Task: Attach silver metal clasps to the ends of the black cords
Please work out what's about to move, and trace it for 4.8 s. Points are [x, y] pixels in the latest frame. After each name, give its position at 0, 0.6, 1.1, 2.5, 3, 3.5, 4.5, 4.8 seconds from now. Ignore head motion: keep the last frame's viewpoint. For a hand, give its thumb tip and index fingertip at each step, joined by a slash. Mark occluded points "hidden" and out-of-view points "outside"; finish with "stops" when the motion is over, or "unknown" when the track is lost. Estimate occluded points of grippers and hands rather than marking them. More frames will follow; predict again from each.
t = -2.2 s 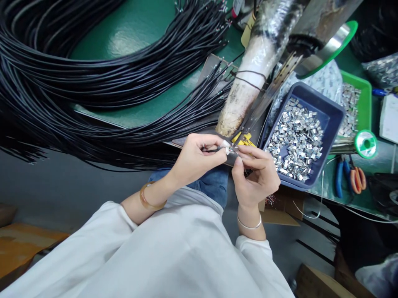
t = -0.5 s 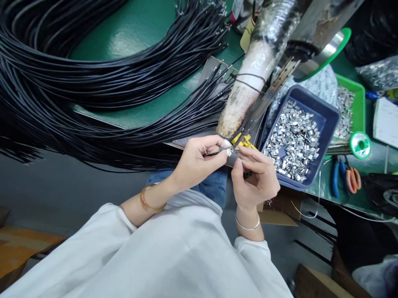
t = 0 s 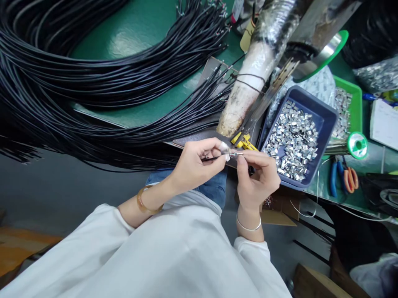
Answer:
black cord: [210, 158] [208, 166] [210, 154] [205, 166] [201, 171] [186, 175] hidden hidden
black cord: hidden hidden hidden hidden hidden hidden [173, 131] [203, 154]
silver metal clasp: [234, 153] [232, 159] [235, 151] [227, 167] [225, 172] hidden hidden hidden
thin silver solder wire: [307, 216] [307, 218] [308, 216] [314, 221] [314, 221] [314, 221] [312, 216] [314, 215]
left hand: [230, 157]/[226, 161] [224, 166]/[234, 167] [231, 153]/[230, 156] [220, 167]/[221, 167] [221, 173]/[220, 174] [200, 171]/[199, 178] [181, 112]/[186, 120] [217, 153]/[209, 155]
right hand: [239, 157]/[241, 158] [234, 161]/[233, 165] [236, 160]/[238, 162] unknown

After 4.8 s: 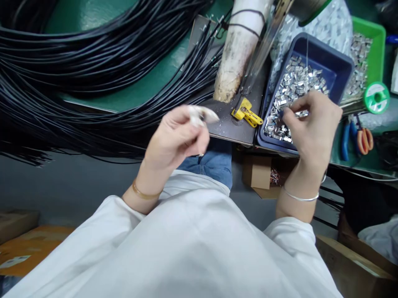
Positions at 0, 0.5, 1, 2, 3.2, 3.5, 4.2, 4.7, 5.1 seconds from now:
black cord: [200, 121] [214, 134] [212, 137] [212, 141] [209, 128] [208, 125] [212, 121] [212, 123] [211, 125]
silver metal clasp: [282, 113] [253, 128] [236, 132] [235, 134] [236, 123] [233, 122] [236, 116] stops
left hand: [214, 114]/[208, 125] [237, 134]/[229, 137] [233, 136]/[233, 140] [232, 139]/[226, 152] [231, 128]/[225, 133] [235, 126]/[228, 130] [230, 119]/[226, 126] stops
right hand: [289, 112]/[291, 115] [257, 133]/[261, 137] [238, 135]/[237, 134] [237, 138]/[237, 136] [244, 135]/[250, 132] [237, 133]/[238, 134] [236, 128]/[238, 128] [237, 128]/[238, 128] [240, 127]/[242, 126]

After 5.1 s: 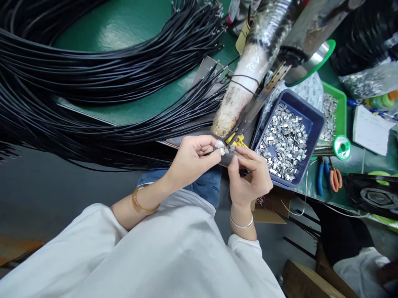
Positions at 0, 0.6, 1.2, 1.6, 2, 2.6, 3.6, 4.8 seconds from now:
black cord: [206, 153] [206, 160] [205, 154] [208, 150] [210, 149] [207, 151] [205, 152] [200, 158]
silver metal clasp: [229, 150] [230, 160] [228, 151] [228, 148] [230, 149] [229, 150] [228, 148] [229, 156]
thin silver solder wire: [298, 214] [297, 218] [298, 217] [299, 214] [299, 213] [299, 212] [297, 212] [295, 223]
left hand: [224, 153]/[220, 156] [225, 166]/[221, 166] [225, 156]/[222, 159] [225, 152]/[225, 155] [225, 151]/[223, 156] [225, 153]/[222, 160] [223, 150]/[225, 153] [223, 165]/[220, 165]
right hand: [233, 158]/[235, 159] [234, 168]/[239, 171] [229, 161]/[229, 162] [228, 158]/[230, 159] [229, 158]/[230, 157] [229, 158]/[230, 158] [230, 155]/[229, 155] [258, 170]/[263, 166]

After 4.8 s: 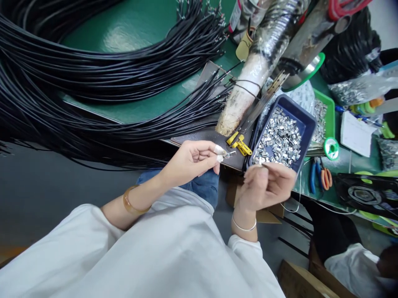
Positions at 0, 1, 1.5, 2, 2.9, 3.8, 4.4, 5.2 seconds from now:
black cord: [205, 156] [210, 149] [209, 177] hidden hidden hidden hidden hidden
black cord: hidden hidden hidden hidden [206, 179] [210, 159] [223, 161] [207, 155]
silver metal clasp: [232, 153] [232, 148] [226, 180] hidden hidden hidden hidden hidden
silver metal clasp: hidden hidden hidden hidden [270, 150] [231, 155] [230, 157] [231, 152]
thin silver solder wire: [293, 212] [296, 203] [296, 206] [297, 209] [297, 212] [301, 213] [298, 214] [295, 212]
left hand: [227, 162]/[224, 162] [231, 148]/[225, 152] [220, 180]/[223, 183] [182, 129]/[179, 107] [218, 182]/[218, 188] [230, 159]/[226, 162] [225, 160]/[224, 167] [226, 158]/[224, 161]
right hand: [259, 167]/[263, 163] [231, 156]/[234, 158] [254, 164]/[259, 165] [299, 192]/[313, 187] [277, 150]/[278, 156] [232, 159]/[231, 157] [232, 164]/[230, 160] [242, 161]/[240, 161]

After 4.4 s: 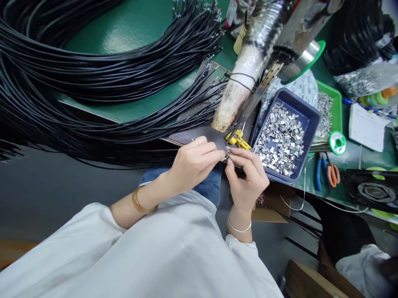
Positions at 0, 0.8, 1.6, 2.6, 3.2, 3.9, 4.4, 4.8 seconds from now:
black cord: [221, 157] [204, 152] [209, 143] [207, 152] [208, 148] [208, 144] [209, 145] [208, 147]
silver metal clasp: [228, 153] [228, 148] [229, 142] [228, 151] [227, 146] [228, 142] stops
thin silver solder wire: [297, 209] [294, 207] [294, 203] [293, 203] [292, 204] [295, 201] stops
left hand: [222, 156]/[221, 163] [223, 154]/[221, 157] [226, 144]/[225, 145] [223, 157]/[221, 159] [222, 154]/[223, 155] [222, 149]/[223, 150] [224, 151]/[224, 150] [226, 151]/[227, 153]
right hand: [230, 160]/[227, 156] [239, 157]/[237, 157] [230, 154]/[231, 155] [229, 154]/[229, 156] [228, 155]/[228, 156] [228, 154]/[230, 156] stops

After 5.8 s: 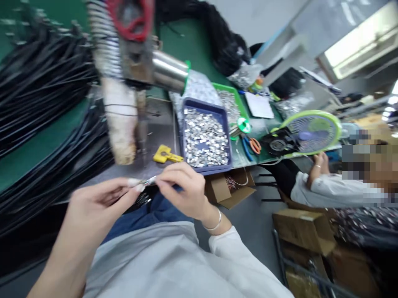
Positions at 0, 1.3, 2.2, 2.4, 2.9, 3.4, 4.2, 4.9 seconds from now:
black cord: [121, 192] [124, 190] [126, 183] [125, 183] [130, 184] [126, 186] stops
silver metal clasp: [151, 180] [154, 178] [150, 170] stops
thin silver solder wire: [243, 184] [248, 187] [216, 197] [214, 196] stops
left hand: [144, 189]/[142, 182] [150, 190]/[150, 182] [146, 175]/[148, 178] [146, 176]/[147, 178] [151, 178]/[150, 179] [147, 177]/[141, 181] [147, 177]/[142, 183] [147, 178]/[145, 182]
right hand: [157, 180]/[153, 179] [187, 177]/[182, 170] [159, 177]/[157, 179] [158, 178]/[158, 183] [160, 181]/[163, 184] [159, 179]/[156, 181] [157, 180]/[158, 184] [159, 182]/[159, 187]

